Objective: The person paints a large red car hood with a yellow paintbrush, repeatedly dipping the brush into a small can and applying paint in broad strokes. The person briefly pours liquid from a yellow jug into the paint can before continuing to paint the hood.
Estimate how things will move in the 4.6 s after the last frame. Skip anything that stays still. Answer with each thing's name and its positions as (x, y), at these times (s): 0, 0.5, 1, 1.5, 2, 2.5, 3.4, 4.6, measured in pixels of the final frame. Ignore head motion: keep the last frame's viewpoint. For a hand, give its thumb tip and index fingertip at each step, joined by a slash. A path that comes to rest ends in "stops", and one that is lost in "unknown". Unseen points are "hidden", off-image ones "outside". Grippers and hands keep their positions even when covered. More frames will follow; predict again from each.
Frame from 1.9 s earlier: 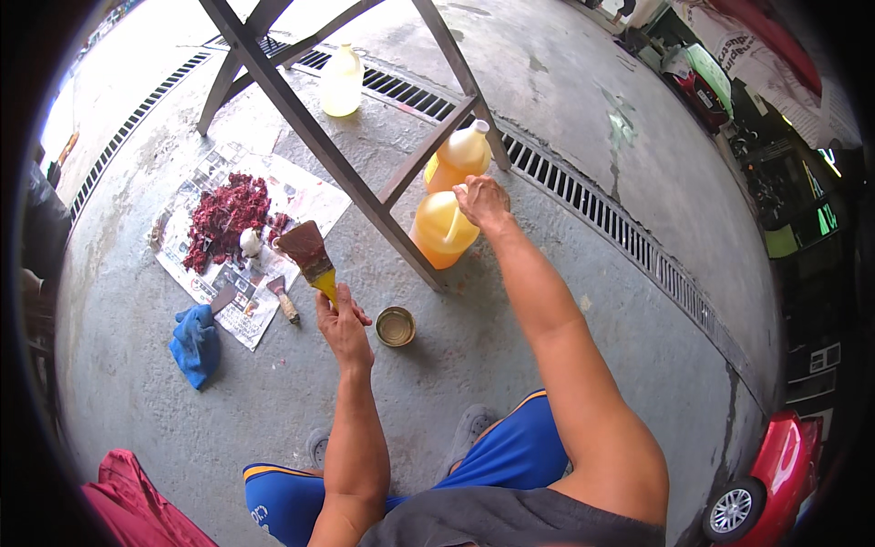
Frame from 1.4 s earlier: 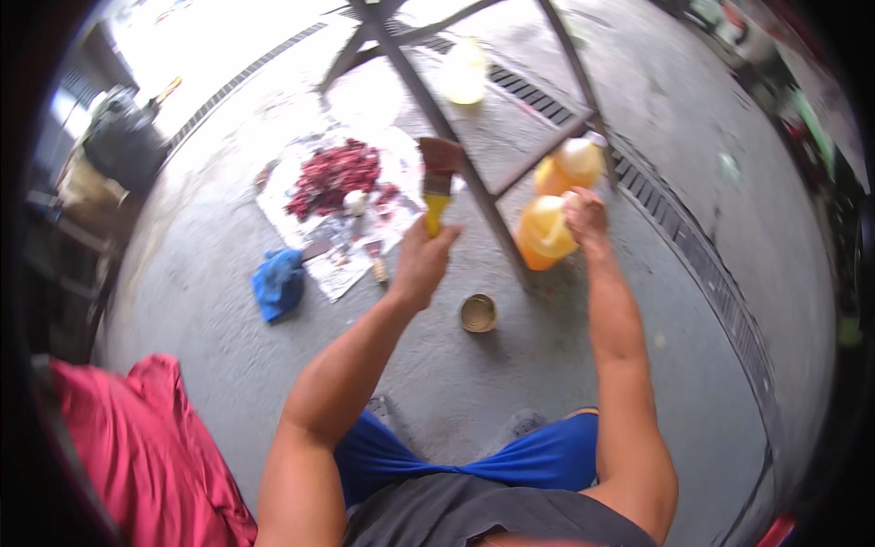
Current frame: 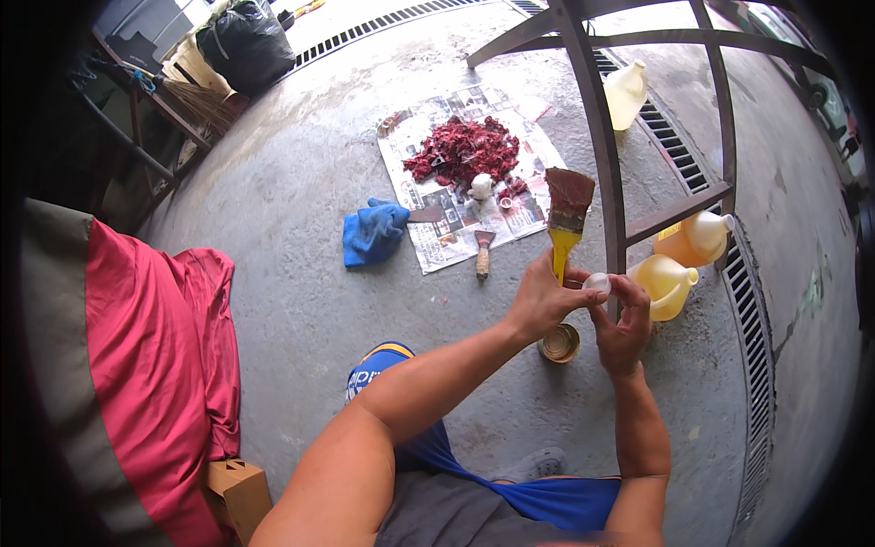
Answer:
yellow-handled paintbrush: (563, 237) (500, 199) (457, 194) (482, 195) (484, 210) (483, 201) (483, 197) (494, 191)
yellow plastic jug: (659, 287) (654, 290) (663, 308) (628, 395) (593, 420) (603, 403) (569, 396) (485, 379)
small white jug cap: (596, 286) (557, 257) (518, 230) (536, 229) (518, 232) (495, 229) (485, 226) (501, 221)
left hand: (605, 291)/(584, 262) (550, 237)/(528, 233) (510, 230)/(481, 225) (534, 227)/(513, 220) (541, 229)/(515, 227) (526, 221)/(521, 205) (517, 217)/(512, 195) (534, 217)/(515, 212)
right hand: (587, 301)/(615, 279) (661, 295)/(665, 309) (690, 304)/(693, 305) (644, 344)/(647, 328) (587, 356)/(586, 354) (581, 349)/(583, 346) (552, 359)/(560, 360) (491, 327)/(494, 339)

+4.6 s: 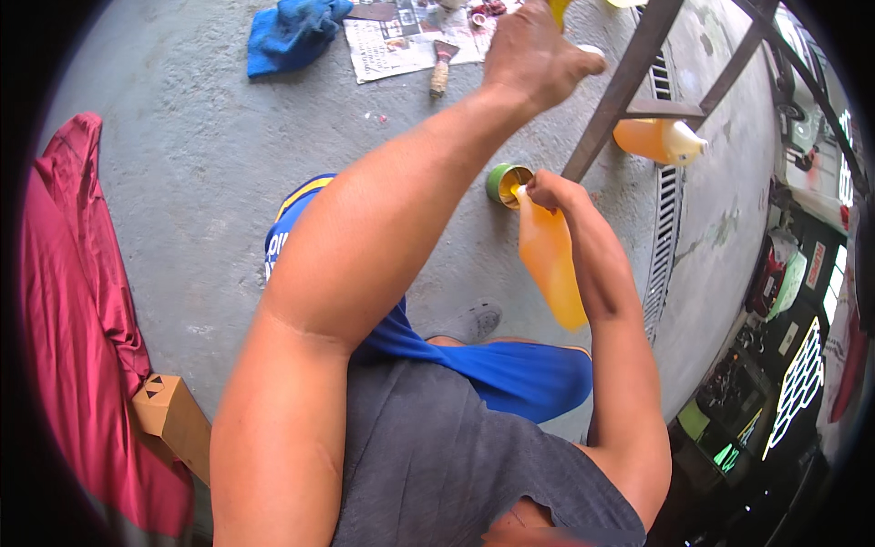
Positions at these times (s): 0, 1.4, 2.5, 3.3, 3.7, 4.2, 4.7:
yellow-handled paintbrush: (558, 8) (581, 29) (606, 58) (603, 73) (629, 110) (614, 72) (604, 53)
yellow plastic jug: (550, 261) (543, 263) (615, 209) (623, 156) stops
small white jug cap: (591, 53) (591, 86) (600, 118) (603, 126) (615, 150) (688, 181) (664, 163)
left hand: (605, 63)/(571, 42) (598, 95)/(567, 69) (615, 139)/(591, 98) (618, 148)/(602, 106) (632, 170)/(627, 121) (640, 138)/(613, 113) (636, 113)/(601, 100)
right hand: (554, 185)/(531, 195) (529, 201)/(524, 196) (661, 196)/(668, 188) (635, 177)/(635, 168) (644, 156)/(628, 140) (690, 186)/(700, 178) (667, 161)/(669, 163)

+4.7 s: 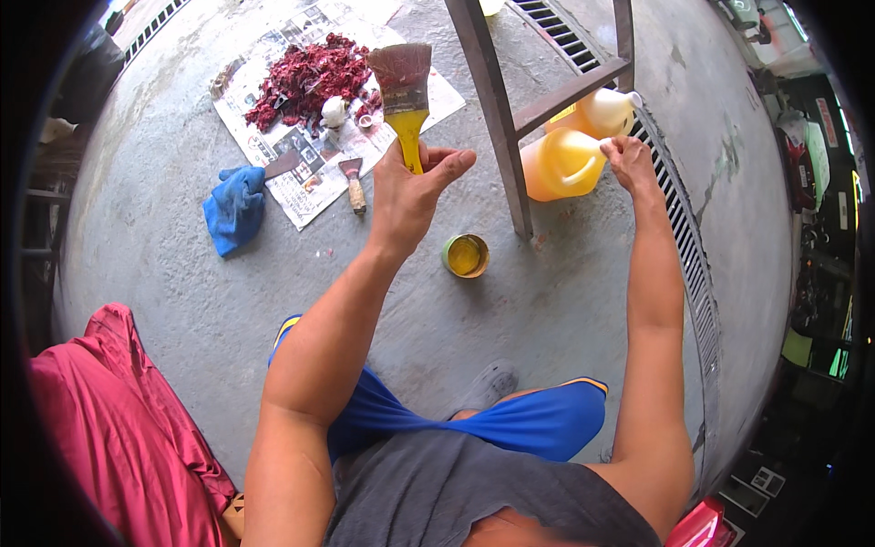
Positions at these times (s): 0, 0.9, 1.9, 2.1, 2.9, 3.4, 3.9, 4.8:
yellow-handled paintbrush: (406, 120) (461, 132) (619, 244) (615, 234) (699, 428) hidden hidden hidden
small green tin can: (465, 256) (465, 256) (459, 254) (447, 254) (414, 232) (654, 442) (758, 471) (838, 342)
small white jug cap: (607, 145) (589, 145) (613, 150) (613, 150) hidden hidden hidden hidden
left hand: (471, 152)/(439, 162) (476, 150)/(488, 155) (448, 257)/(438, 261) (432, 252)/(422, 257) (387, 221)/(390, 226) (663, 441)/(637, 410) (765, 477)/(756, 472) (843, 344)/(838, 345)
right hand: (602, 143)/(609, 142) (597, 150)/(593, 158) (610, 295)/(600, 282) (606, 279)/(595, 262) (689, 437)/(670, 444) unknown

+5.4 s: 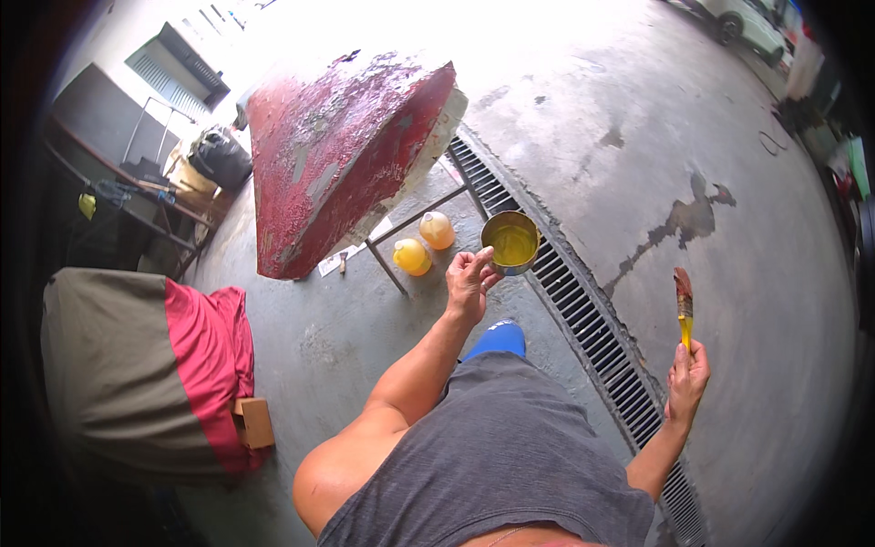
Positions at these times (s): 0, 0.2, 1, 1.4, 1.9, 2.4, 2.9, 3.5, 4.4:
yellow-handled paintbrush: (686, 323) (650, 232) (539, 98) (504, 48) (420, 21) (410, 28) (394, 24) (420, 37) (432, 3)
small green tin can: (510, 242) (513, 211) (524, 107) (489, 56) (400, 43) (402, 56) (433, 55) (445, 62) (432, 45)
left hand: (486, 248)/(475, 257) (492, 219)/(481, 228) (524, 111)/(513, 121) (487, 58)/(486, 75) (394, 43)/(394, 62) (407, 47)/(410, 67) (446, 44)/(449, 62) (463, 54)/(466, 71) (436, 43)/(443, 57)
right hand: (681, 343)/(678, 342) (657, 250)/(656, 246) (553, 97)/(547, 95) (519, 42)/(511, 46) (432, 16)/(427, 22) (417, 23)/(413, 27) (408, 21)/(404, 21) (440, 37)/(433, 38) outside

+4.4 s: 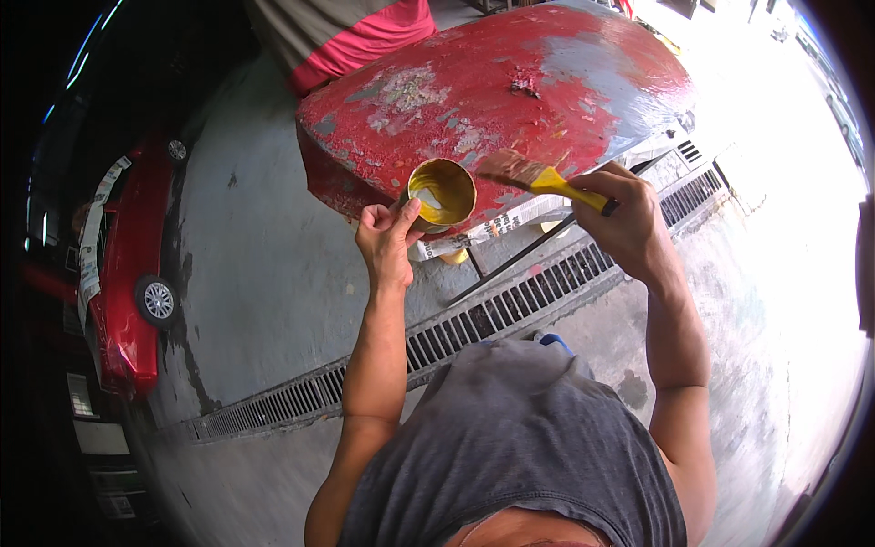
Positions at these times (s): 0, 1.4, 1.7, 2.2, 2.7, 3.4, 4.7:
yellow-handled paintbrush: (545, 181) (598, 134) (596, 128) (596, 111) (590, 97) (580, 87) (566, 99)
small green tin can: (440, 196) (440, 172) (411, 198) (411, 198) (412, 204) (422, 197) (417, 204)
left hand: (414, 200)/(389, 214) (408, 178)/(391, 199) (377, 210)/(366, 231) (376, 214)/(366, 233) (378, 222)/(370, 240) (385, 217)/(379, 233) (380, 224)/(378, 239)
right hand: (582, 205)/(573, 185) (618, 141)/(613, 140) (614, 133)/(609, 129) (613, 112)/(608, 112) (604, 93)/(599, 92) (600, 86)/(596, 87) (587, 96)/(581, 97)

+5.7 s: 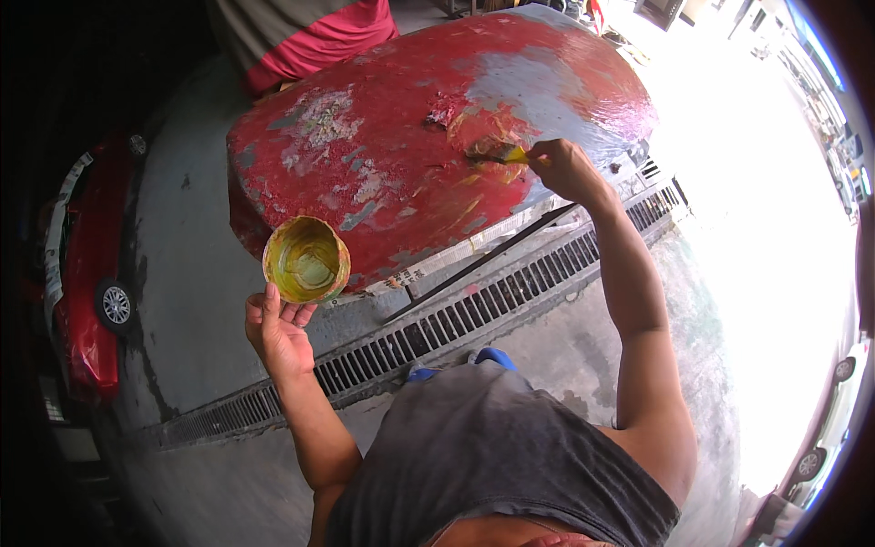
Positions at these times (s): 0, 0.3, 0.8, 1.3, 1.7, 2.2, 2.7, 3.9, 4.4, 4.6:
yellow-handled paintbrush: (513, 155) (541, 144) (563, 163) (518, 177) (510, 177) (477, 163) (499, 220) (547, 188) (462, 213) (443, 230)
small green tin can: (306, 260) (319, 256) (320, 256) (321, 248) (309, 253) (289, 272) (285, 267) (327, 263) (372, 229) (386, 230)
left hand: (268, 285)/(271, 293) (276, 277)/(279, 288) (279, 280)/(283, 288) (275, 272)/(281, 276) (266, 274)/(273, 278) (252, 293)/(255, 302) (248, 288)/(252, 296) (292, 268)/(288, 279) (357, 220)/(333, 235) (379, 221)/(348, 234)
right hand: (537, 159)/(533, 152) (557, 151)/(555, 145) (581, 171)/(577, 167) (529, 198)/(528, 196) (521, 191)/(520, 188) (497, 168)/(495, 166) (518, 235)/(517, 227) (560, 209)/(560, 198) (502, 226)/(495, 208) (481, 240)/(476, 231)

